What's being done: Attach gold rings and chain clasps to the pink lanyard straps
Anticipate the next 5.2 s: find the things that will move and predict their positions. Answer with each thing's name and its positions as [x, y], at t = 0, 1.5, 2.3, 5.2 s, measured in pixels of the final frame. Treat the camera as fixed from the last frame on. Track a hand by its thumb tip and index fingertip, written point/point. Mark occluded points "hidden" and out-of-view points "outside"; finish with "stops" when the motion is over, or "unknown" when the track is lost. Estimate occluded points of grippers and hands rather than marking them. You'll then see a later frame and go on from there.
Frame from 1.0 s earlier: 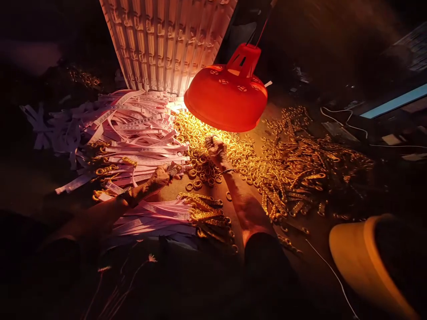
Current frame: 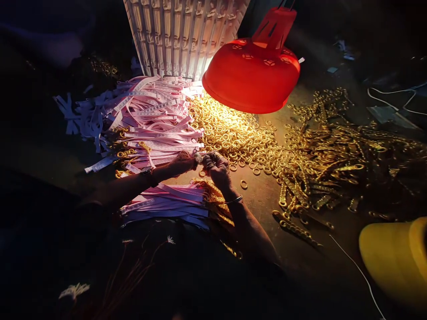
pink lanyard strap: [167, 170] [160, 178] [160, 194] hidden
gold chain clasp: [215, 161] hidden [207, 190] hidden
left hand: [202, 155]/[196, 166] [203, 161]/[199, 163] [198, 191]/[191, 189] [197, 163]/[194, 162]

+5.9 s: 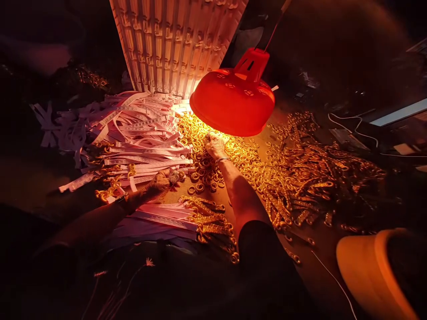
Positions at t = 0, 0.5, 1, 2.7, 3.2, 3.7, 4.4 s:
pink lanyard strap: [135, 188] [142, 187] [141, 190] [143, 190] [142, 194] [143, 190] [141, 209]
gold ring: hidden [199, 175] [192, 185] [193, 173] [191, 178] hidden hidden
gold chain clasp: [212, 173] [208, 179] [200, 190] [202, 173] [201, 173] [199, 173] [196, 222]
left hand: [183, 179]/[181, 180] [189, 182]/[191, 175] [186, 186]/[187, 186] [190, 176]/[185, 177] [194, 176]/[186, 180] [194, 177]/[184, 182] [188, 234]/[182, 235]

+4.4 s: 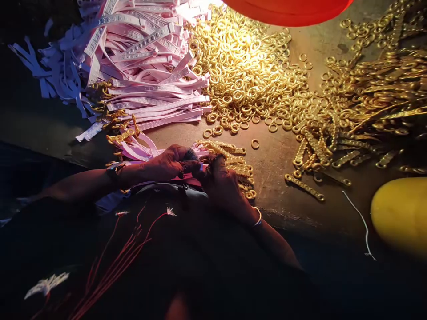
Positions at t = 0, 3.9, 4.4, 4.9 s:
pink lanyard strap: hidden [147, 124] [136, 132] [142, 135]
left hand: [205, 169]/[198, 171] [170, 94]/[174, 98] [199, 114]/[198, 113] [195, 114]/[193, 118]

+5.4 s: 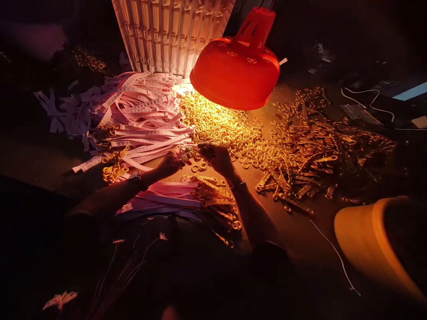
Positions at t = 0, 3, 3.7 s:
pink lanyard strap: [143, 167] [147, 168] [145, 193]
gold chain clasp: [207, 152] hidden [199, 201]
left hand: [191, 159]/[192, 160] [198, 155]/[193, 161] [189, 207]/[185, 210]

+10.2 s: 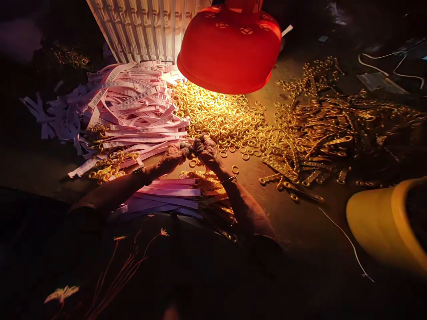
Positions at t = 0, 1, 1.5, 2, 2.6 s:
pink lanyard strap: [148, 168] [137, 189] [173, 183] [165, 182] [165, 182]
gold chain clasp: [202, 145] [189, 191] [206, 180] [211, 179] [211, 179]
left hand: [194, 151]/[190, 156] [190, 195]/[184, 200] unknown
right hand: [193, 136]/[194, 143] [180, 197]/[187, 196] [188, 192]/[199, 193] [245, 174]/[253, 172] [280, 183]/[280, 179]

